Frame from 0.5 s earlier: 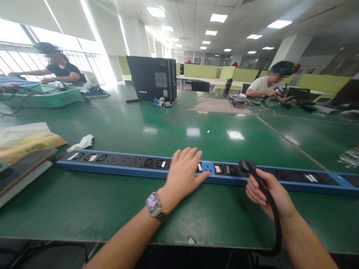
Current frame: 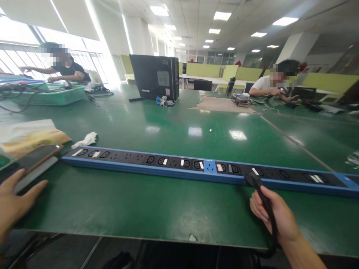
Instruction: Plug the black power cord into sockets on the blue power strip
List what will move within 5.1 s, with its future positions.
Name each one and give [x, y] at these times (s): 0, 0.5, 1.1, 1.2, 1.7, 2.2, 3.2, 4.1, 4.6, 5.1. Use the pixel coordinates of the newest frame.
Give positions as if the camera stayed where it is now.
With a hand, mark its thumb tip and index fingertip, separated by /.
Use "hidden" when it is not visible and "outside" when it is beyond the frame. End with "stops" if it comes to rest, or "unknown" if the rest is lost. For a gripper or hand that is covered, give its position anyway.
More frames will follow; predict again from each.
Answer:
black power cord with plug: [269, 210] [250, 214] [165, 207] [160, 206] [156, 207] [206, 206] [288, 219] [324, 228] outside outside
right hand: [230, 185]/[232, 205] [204, 181]/[204, 202] [196, 184]/[194, 197] [198, 186]/[196, 198] [198, 187]/[197, 199] [200, 187]/[199, 199] [230, 165]/[231, 177] [255, 163]/[253, 177] [281, 170]/[290, 186] unknown

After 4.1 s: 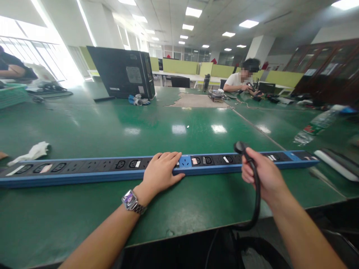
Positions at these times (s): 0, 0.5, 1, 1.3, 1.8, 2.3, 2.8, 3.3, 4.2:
black power cord with plug: [258, 192] [292, 193] [302, 190] [308, 188] [223, 206] [111, 209] [138, 203] [175, 196] [179, 197]
left hand: [156, 173]/[156, 154] [156, 173]/[155, 155] [155, 173]/[155, 154] [155, 173]/[155, 154] [173, 181]/[177, 160] [105, 155]/[102, 142] [117, 167]/[126, 158] [154, 160]/[158, 152] [157, 162]/[162, 155]
right hand: [214, 150]/[214, 162] [237, 153]/[243, 164] unknown

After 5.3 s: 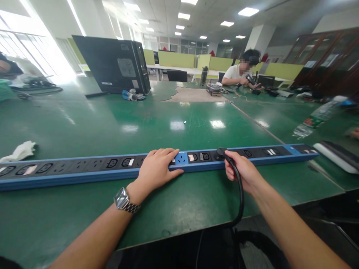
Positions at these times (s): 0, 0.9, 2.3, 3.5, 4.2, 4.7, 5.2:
black power cord with plug: [241, 191] [298, 192] [119, 209] [227, 187] [235, 188] [271, 181] [291, 184]
left hand: [155, 169]/[153, 151] [154, 169]/[152, 150] [112, 165]/[116, 155] [157, 167]/[155, 147] [157, 168]/[157, 153] stops
right hand: [197, 151]/[200, 164] [240, 148]/[240, 155] [176, 177]/[179, 189] [187, 146]/[183, 158] [195, 151]/[197, 165] [223, 144]/[219, 154] [240, 149]/[242, 159]

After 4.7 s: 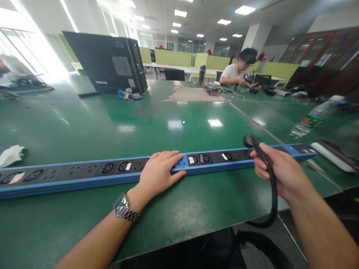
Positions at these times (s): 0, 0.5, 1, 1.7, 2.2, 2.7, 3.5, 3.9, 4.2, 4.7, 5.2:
black power cord with plug: [274, 187] [291, 187] [292, 185] [187, 203] [100, 217] [157, 197] [175, 199] [185, 201] [198, 197] [197, 197] [230, 191]
left hand: [157, 173]/[156, 157] [156, 172]/[156, 157] [157, 173]/[156, 157] [153, 162]/[158, 147] [106, 166]/[105, 157] [141, 160]/[138, 148] [154, 158]/[150, 152] [158, 162]/[155, 154] [159, 165]/[157, 156] [154, 172]/[158, 155] [159, 173]/[154, 156]
right hand: [224, 147]/[220, 158] [239, 151]/[242, 161] [237, 150]/[242, 162] [195, 161]/[187, 167] [191, 176]/[195, 188] [191, 175]/[196, 188] [187, 171]/[190, 183] [187, 170]/[190, 183] [167, 162]/[170, 178] [153, 160]/[156, 176] [190, 155]/[190, 168]

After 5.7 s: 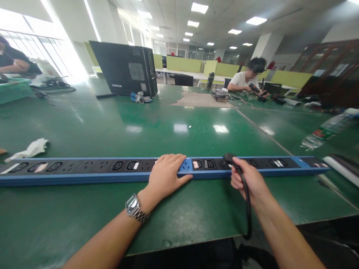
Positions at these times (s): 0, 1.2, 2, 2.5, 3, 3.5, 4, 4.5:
black power cord with plug: [247, 197] [302, 195] [134, 216] [190, 203] [246, 193] [244, 200] [293, 197] [301, 196]
left hand: [164, 175]/[161, 159] [164, 175]/[162, 156] [122, 170]/[124, 161] [163, 167]/[164, 157] [156, 177]/[157, 156] [157, 177]/[157, 155] [156, 177]/[157, 155] [160, 178]/[159, 153]
right hand: [211, 156]/[212, 170] [247, 158]/[257, 172] [194, 183]/[198, 195] [193, 179]/[197, 192] [199, 150]/[199, 166] [200, 161]/[203, 175] [243, 157]/[248, 170] [249, 157]/[255, 171]

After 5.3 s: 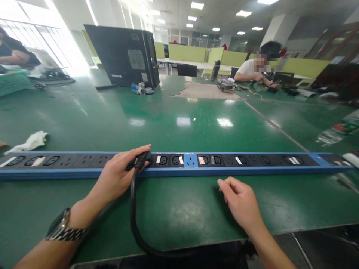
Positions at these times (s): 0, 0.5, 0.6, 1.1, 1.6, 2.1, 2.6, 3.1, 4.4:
black power cord with plug: [133, 213] [184, 203] [187, 205] [200, 204] [264, 200] [340, 201] [338, 205] [244, 195] [158, 201]
left hand: [120, 165]/[122, 150] [158, 162]/[160, 152] [163, 160]/[167, 151] [161, 170]/[166, 150] [164, 172]/[163, 152] [164, 172]/[163, 152] [164, 172]/[165, 153] [171, 174]/[176, 150] [141, 160]/[146, 147]
right hand: [191, 181]/[196, 197] [191, 180]/[196, 196] [192, 178]/[195, 193] [162, 154]/[162, 174] [211, 158]/[217, 174] [263, 145]/[269, 165] [260, 160]/[270, 175] [195, 162]/[199, 181] [199, 177]/[204, 193]

